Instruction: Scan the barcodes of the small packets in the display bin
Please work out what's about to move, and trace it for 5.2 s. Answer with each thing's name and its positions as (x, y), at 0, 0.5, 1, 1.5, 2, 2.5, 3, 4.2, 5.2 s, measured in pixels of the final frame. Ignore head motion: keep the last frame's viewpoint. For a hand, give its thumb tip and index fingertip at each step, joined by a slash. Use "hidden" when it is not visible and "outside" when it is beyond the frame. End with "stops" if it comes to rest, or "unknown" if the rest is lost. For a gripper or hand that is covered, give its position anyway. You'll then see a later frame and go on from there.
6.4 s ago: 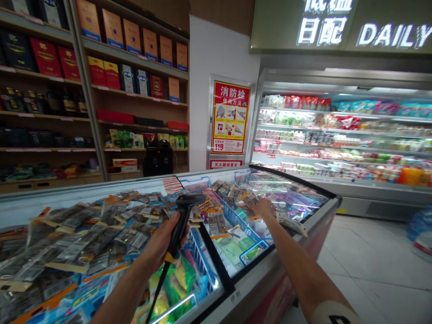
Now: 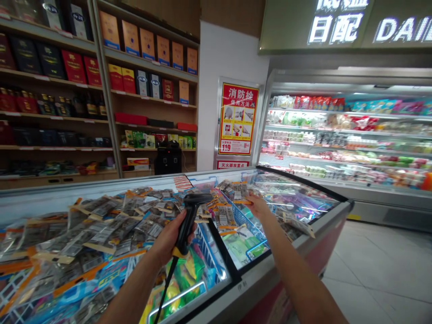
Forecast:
black and yellow barcode scanner: (190, 218) (191, 218) (175, 213) (179, 215) (186, 218) (189, 218) (191, 216) (163, 212) (178, 215)
small clear snack packet with orange edge: (240, 193) (237, 194) (217, 195) (213, 208) (213, 208) (213, 208) (213, 208) hidden hidden
small clear snack packet with orange edge: hidden hidden hidden hidden (258, 209) (245, 199) (240, 197) (209, 194) (213, 202)
left hand: (189, 209)/(194, 224) (190, 208)/(196, 221) (174, 205)/(180, 216) (177, 207)/(183, 218) (186, 211)/(191, 225) (190, 210)/(194, 223) (191, 206)/(197, 220) (165, 203)/(169, 217) (177, 208)/(182, 218)
right hand: (244, 194)/(244, 194) (234, 199)/(232, 196) (224, 200)/(222, 194) (254, 205)/(254, 202) (262, 209)/(262, 202) (247, 200)/(248, 197) (248, 194)/(246, 197) (217, 187)/(216, 190) (277, 223)/(286, 224)

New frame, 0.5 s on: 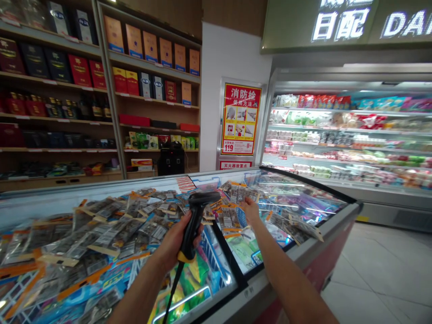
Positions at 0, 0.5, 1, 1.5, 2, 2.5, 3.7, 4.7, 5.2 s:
black and yellow barcode scanner: (196, 221) (179, 215) (183, 217) (190, 220) (194, 221) (196, 218) (167, 213) (182, 217) (190, 220)
small clear snack packet with orange edge: (242, 195) (222, 196) (218, 210) (218, 210) (218, 210) (218, 210) hidden hidden hidden
small clear snack packet with orange edge: hidden hidden hidden (264, 211) (250, 200) (245, 199) (214, 196) (217, 204) hidden
small clear snack packet with orange edge: hidden hidden hidden hidden hidden hidden hidden (288, 232) (239, 197)
left hand: (194, 210)/(201, 223) (178, 206)/(184, 218) (181, 208)/(187, 220) (191, 212)/(195, 227) (195, 211)/(199, 225) (195, 208)/(201, 222) (169, 204)/(173, 218) (181, 209)/(186, 219) (188, 212)/(195, 222)
right hand: (239, 201)/(237, 197) (228, 201)/(226, 195) (258, 207)/(258, 203) (267, 211)/(267, 203) (252, 201)/(252, 198) (253, 195)/(250, 198) (221, 188)/(220, 191) (283, 225)/(293, 226) (246, 199)/(248, 197)

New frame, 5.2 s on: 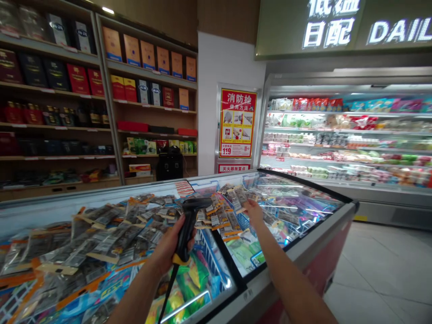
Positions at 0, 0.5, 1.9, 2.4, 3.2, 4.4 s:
black and yellow barcode scanner: (189, 224) (194, 225) (195, 226) (166, 216) (184, 208) (197, 218)
small clear snack packet with orange edge: (236, 200) (236, 201) (239, 200) (222, 193) (209, 202) hidden
small clear snack packet with orange edge: hidden hidden hidden hidden (264, 213) (243, 199)
left hand: (187, 216)/(194, 226) (193, 215)/(199, 227) (191, 214)/(201, 227) (164, 208)/(171, 218) (182, 203)/(190, 210) (194, 210)/(204, 216)
right hand: (244, 202)/(246, 200) (243, 204)/(244, 202) (246, 205)/(249, 204) (230, 195)/(232, 194) (264, 209)/(274, 212) (245, 203)/(250, 202)

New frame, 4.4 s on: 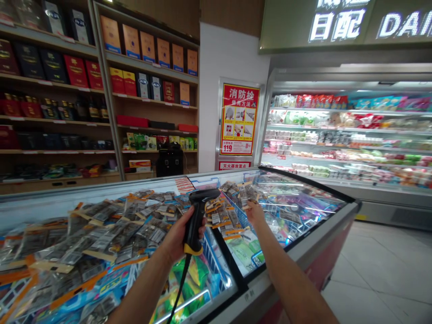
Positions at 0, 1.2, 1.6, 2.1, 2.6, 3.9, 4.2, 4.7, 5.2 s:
black and yellow barcode scanner: (197, 216) (193, 216) (160, 213) (187, 211) (198, 209) (222, 214) (207, 209) (166, 212) (181, 208)
small clear snack packet with orange edge: (244, 197) (239, 196) (210, 198) (214, 201) hidden hidden hidden hidden hidden
small clear snack packet with orange edge: hidden hidden hidden hidden (278, 206) (250, 196) (247, 198) (208, 199) (213, 197)
left hand: (195, 209)/(204, 214) (191, 208)/(199, 213) (158, 207)/(167, 211) (185, 208)/(193, 212) (198, 204)/(204, 207) (222, 206)/(228, 212) (210, 199)/(211, 210) (169, 201)/(173, 212) (183, 201)/(188, 209)
right hand: (246, 201)/(252, 200) (241, 201)/(247, 197) (214, 192)/(216, 189) (282, 203)/(288, 203) (277, 203)/(283, 203) (251, 200)/(251, 198) (251, 199)/(250, 197) (213, 192)/(212, 189) (222, 191)/(223, 185)

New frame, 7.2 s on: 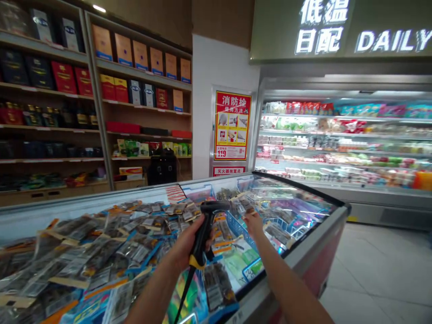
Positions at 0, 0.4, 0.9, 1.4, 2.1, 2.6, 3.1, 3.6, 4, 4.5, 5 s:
black and yellow barcode scanner: (205, 228) (205, 228) (186, 223) (175, 227) (199, 231) (193, 228) (178, 224) (197, 229) (200, 231) (205, 234) (205, 234)
small clear snack packet with orange edge: (240, 207) (241, 207) (218, 206) (204, 214) hidden hidden hidden hidden hidden hidden hidden
small clear snack packet with orange edge: hidden hidden hidden (243, 207) (241, 209) (239, 210) (219, 215) hidden hidden hidden hidden
small clear snack packet with orange edge: hidden hidden hidden hidden hidden hidden hidden hidden (263, 215) (249, 211) (248, 212)
left hand: (204, 217)/(213, 225) (204, 216)/(211, 225) (185, 213)/(193, 221) (178, 215)/(181, 229) (198, 220)/(206, 227) (194, 215)/(199, 227) (180, 213)/(183, 225) (197, 219)/(203, 228) (201, 220)/(207, 230) (205, 222)/(212, 232) (205, 222)/(211, 232)
right hand: (246, 213)/(249, 214) (245, 213)/(249, 215) (223, 210)/(226, 204) (244, 212)/(243, 209) unknown

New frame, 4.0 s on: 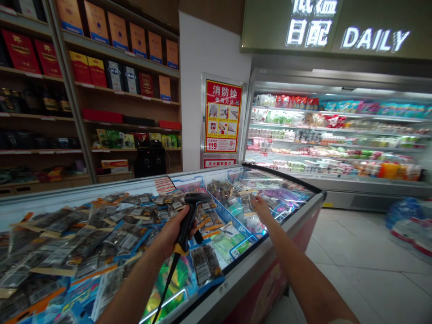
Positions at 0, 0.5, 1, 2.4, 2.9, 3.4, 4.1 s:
black and yellow barcode scanner: (188, 218) (193, 220) (192, 220) (154, 213) (162, 213) (180, 214) (190, 217)
small clear snack packet with orange edge: (248, 202) (236, 198) (234, 199) hidden (209, 204) stops
left hand: (189, 208)/(195, 216) (193, 209)/(200, 218) (193, 209)/(198, 218) (159, 202)/(159, 216) (169, 200)/(168, 215) (182, 203)/(186, 216) (189, 206)/(197, 215)
right hand: (250, 200)/(250, 199) (241, 199)/(242, 198) (240, 200)/(241, 199) unknown

